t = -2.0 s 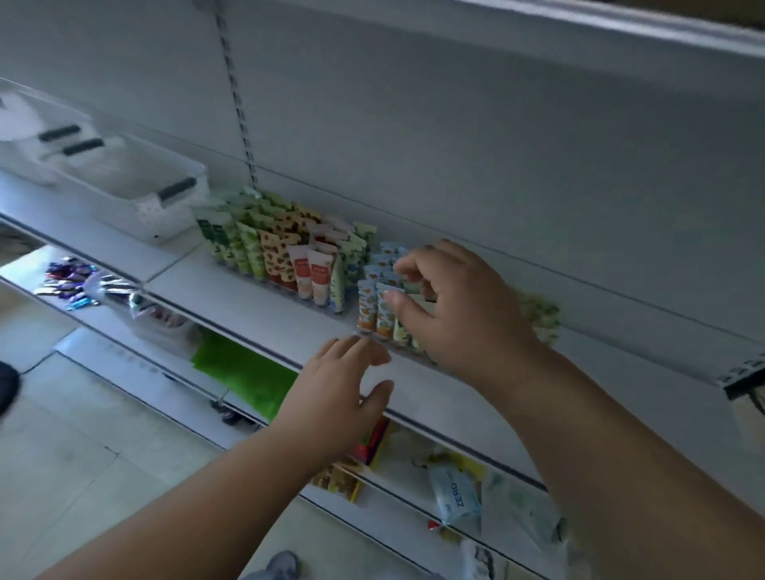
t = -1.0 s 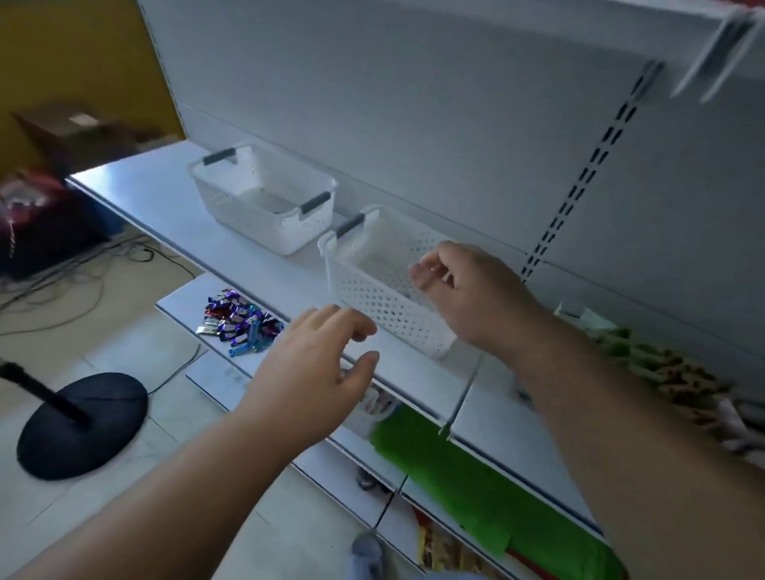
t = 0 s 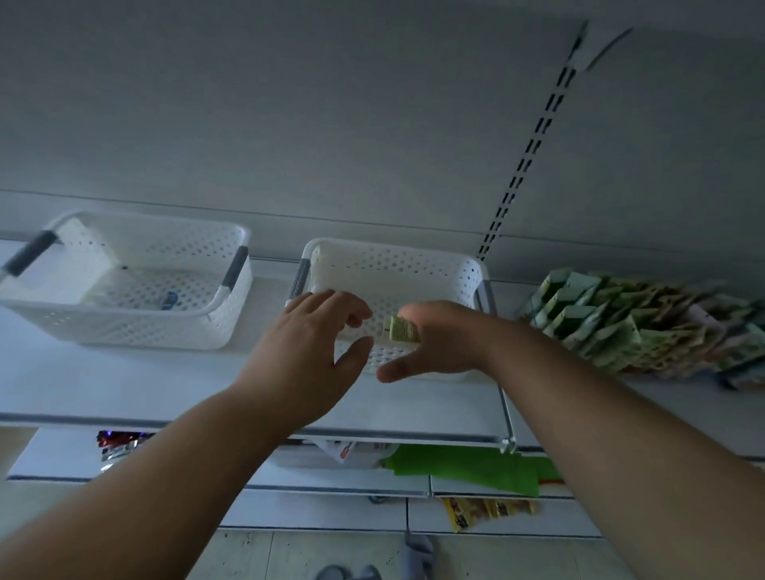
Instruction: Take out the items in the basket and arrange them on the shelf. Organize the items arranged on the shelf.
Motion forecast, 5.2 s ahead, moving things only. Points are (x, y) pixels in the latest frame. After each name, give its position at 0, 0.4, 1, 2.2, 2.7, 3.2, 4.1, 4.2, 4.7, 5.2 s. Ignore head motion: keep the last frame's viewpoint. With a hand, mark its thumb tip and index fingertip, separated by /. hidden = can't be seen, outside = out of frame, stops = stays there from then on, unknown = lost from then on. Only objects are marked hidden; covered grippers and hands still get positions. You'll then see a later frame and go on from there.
yellow-green hand cream tube: (404, 329) (499, 312) outside outside outside outside hidden hidden hidden hidden
left hand: (369, 341)/(366, 317) (426, 353)/(418, 324) outside outside outside outside (719, 412)/(696, 382) (692, 384)/(672, 358) (577, 261)/(579, 251) (552, 265)/(556, 271)
right hand: (374, 376)/(406, 344) (470, 279)/(474, 317) outside outside outside outside outside/(760, 312) (743, 317)/(735, 293) (609, 265)/(601, 256) (584, 273)/(572, 272)

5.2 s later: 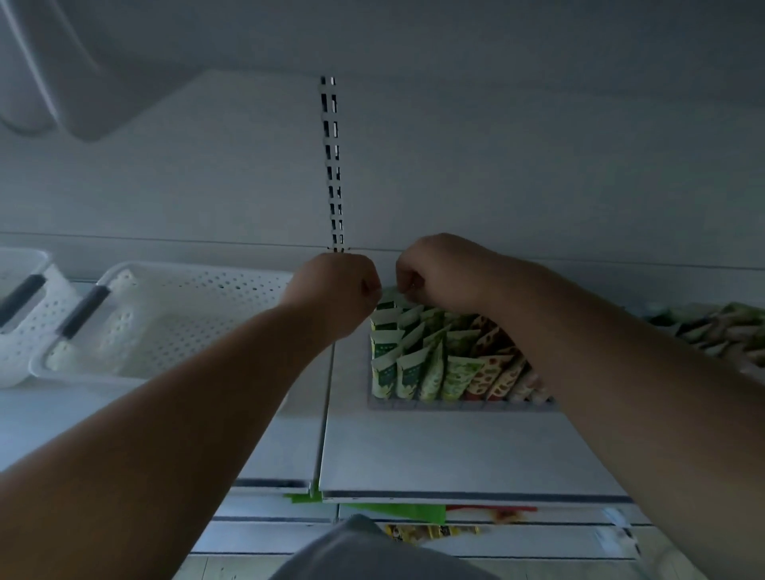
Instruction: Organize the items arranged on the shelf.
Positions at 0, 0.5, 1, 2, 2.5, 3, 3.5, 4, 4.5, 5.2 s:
left hand: (373, 282)/(375, 289) (374, 288)/(376, 295) (406, 291)/(402, 282) (404, 291)/(403, 291) (375, 292)/(375, 294) (389, 303)/(381, 305) (388, 302)/(376, 306) (382, 319)/(376, 324) (380, 325)/(376, 333) (384, 356)/(380, 355)
right hand: (408, 290)/(400, 289) (411, 289)/(406, 290) (436, 286)/(430, 285) (441, 285)/(432, 295) (430, 286)/(428, 283) (414, 302)/(412, 297) (416, 301)/(417, 301) (424, 309)/(425, 304) (410, 330)/(413, 327) (411, 356)/(417, 352)

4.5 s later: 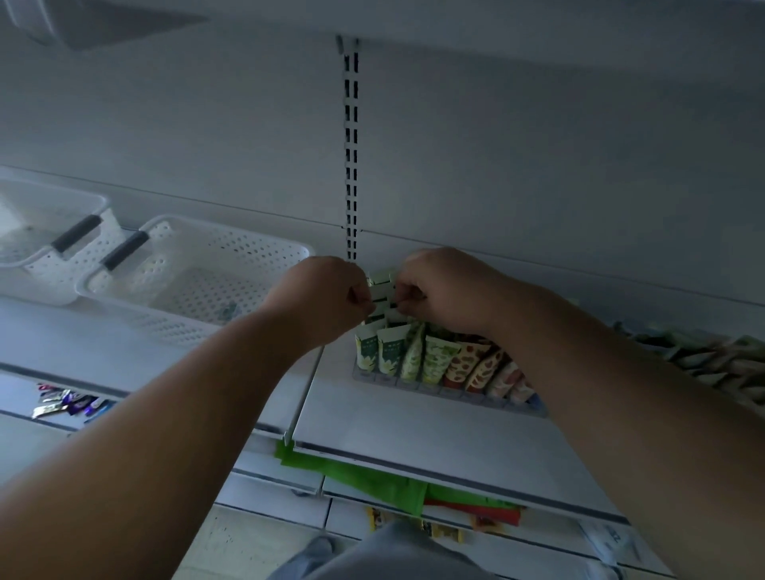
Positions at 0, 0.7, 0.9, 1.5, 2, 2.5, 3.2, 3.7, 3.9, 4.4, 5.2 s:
left hand: (369, 298)/(364, 305) (366, 325)/(363, 324) (358, 320)/(358, 323) (372, 310)/(366, 312) (413, 281)/(413, 282) (420, 283)/(424, 288) (418, 298)/(419, 301) (413, 303)/(414, 303) (417, 317)/(415, 314) (423, 335)/(414, 333) (402, 324)/(406, 327)
right hand: (397, 307)/(400, 305) (392, 330)/(398, 327) (392, 329)/(398, 325) (419, 295)/(422, 297) (447, 287)/(449, 285) (462, 296)/(452, 301) (447, 315)/(448, 313) (450, 311)/(442, 309) (445, 313)/(445, 311) (452, 340)/(451, 341) (444, 328)/(446, 321)

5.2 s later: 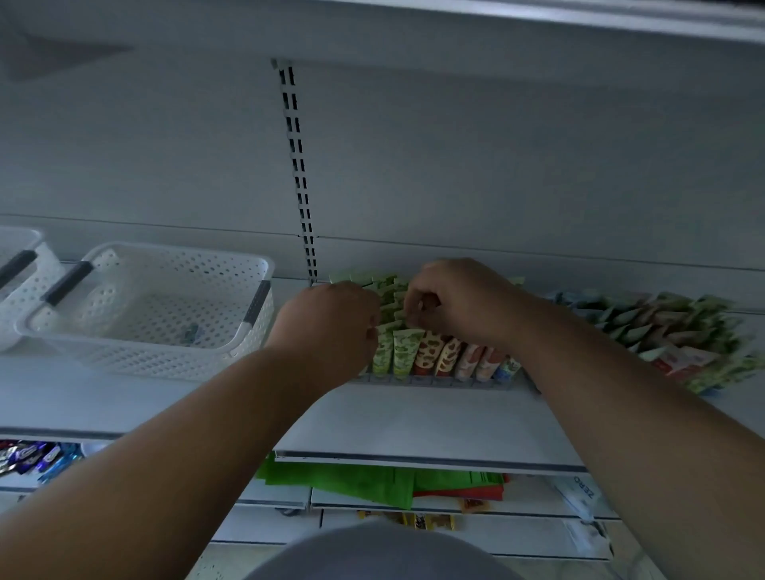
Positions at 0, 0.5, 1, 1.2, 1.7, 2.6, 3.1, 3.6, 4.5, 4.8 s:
left hand: (367, 320)/(370, 322) (399, 293)/(401, 294) (409, 270)/(405, 274) (407, 274)/(399, 277) (403, 271)/(399, 274) (425, 269)/(419, 268) (427, 274)/(412, 273) (430, 283)/(428, 282) (425, 288)/(422, 285) (441, 308)/(435, 303)
right hand: (406, 318)/(407, 312) (444, 279)/(447, 276) (440, 269)/(436, 271) (432, 272)/(428, 274) (447, 269)/(444, 280) (459, 279)/(460, 281) (459, 274)/(448, 278) (455, 287)/(454, 288) (458, 289)/(453, 286) (457, 318)/(455, 317)

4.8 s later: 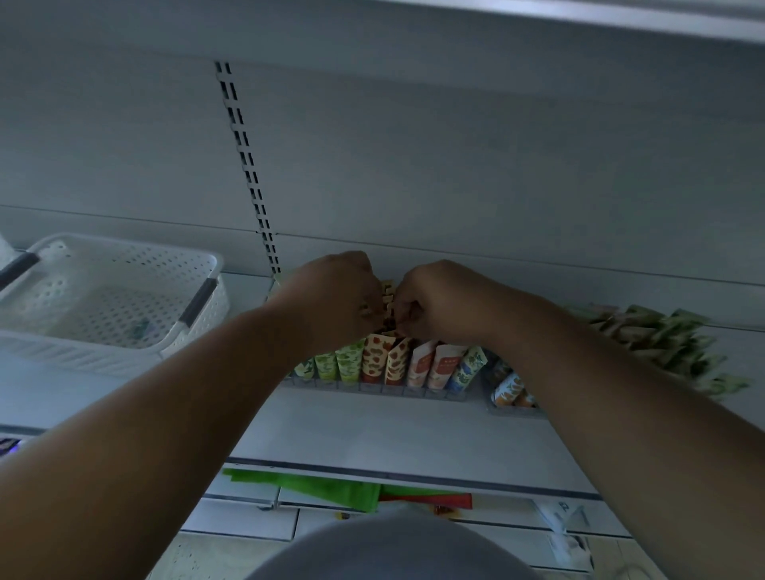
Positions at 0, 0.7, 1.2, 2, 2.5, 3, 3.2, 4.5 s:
left hand: (384, 315)/(380, 309) (367, 316)/(366, 315) (373, 313)/(366, 308) (354, 311)/(360, 307) (356, 329)/(360, 325) (351, 330)/(348, 331) (354, 333)/(351, 332) (368, 344)/(373, 327)
right hand: (403, 326)/(402, 324) (417, 319)/(419, 322) (412, 317)/(407, 320) (389, 319)/(391, 315) (381, 322)/(387, 312) (396, 337)/(394, 342) (391, 331)/(382, 337) (405, 344)/(411, 338)

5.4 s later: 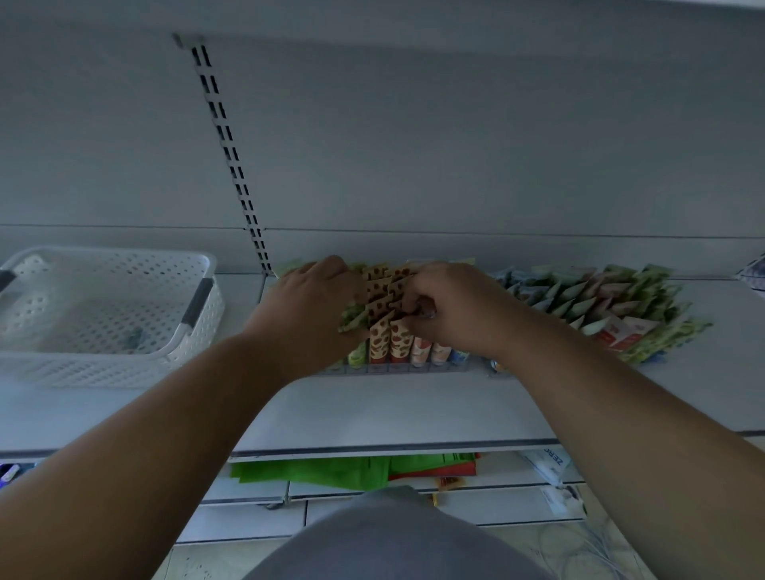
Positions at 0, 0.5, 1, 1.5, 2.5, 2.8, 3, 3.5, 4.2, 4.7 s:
left hand: (366, 331)/(362, 298) (327, 328)/(333, 314) (328, 320)/(336, 312) (384, 322)/(387, 311) (405, 256)/(407, 249) (409, 260)/(404, 258) (406, 259)/(402, 257) (419, 258)/(420, 255) (420, 259)/(421, 259) (419, 278)/(420, 280)
right hand: (403, 320)/(405, 309) (354, 313)/(356, 303) (356, 316)/(359, 311) (420, 312)/(423, 318) (428, 256)/(429, 257) (430, 258)/(427, 261) (434, 258)/(434, 263) (446, 258)/(444, 257) (440, 261)/(436, 265) (450, 282)/(447, 282)

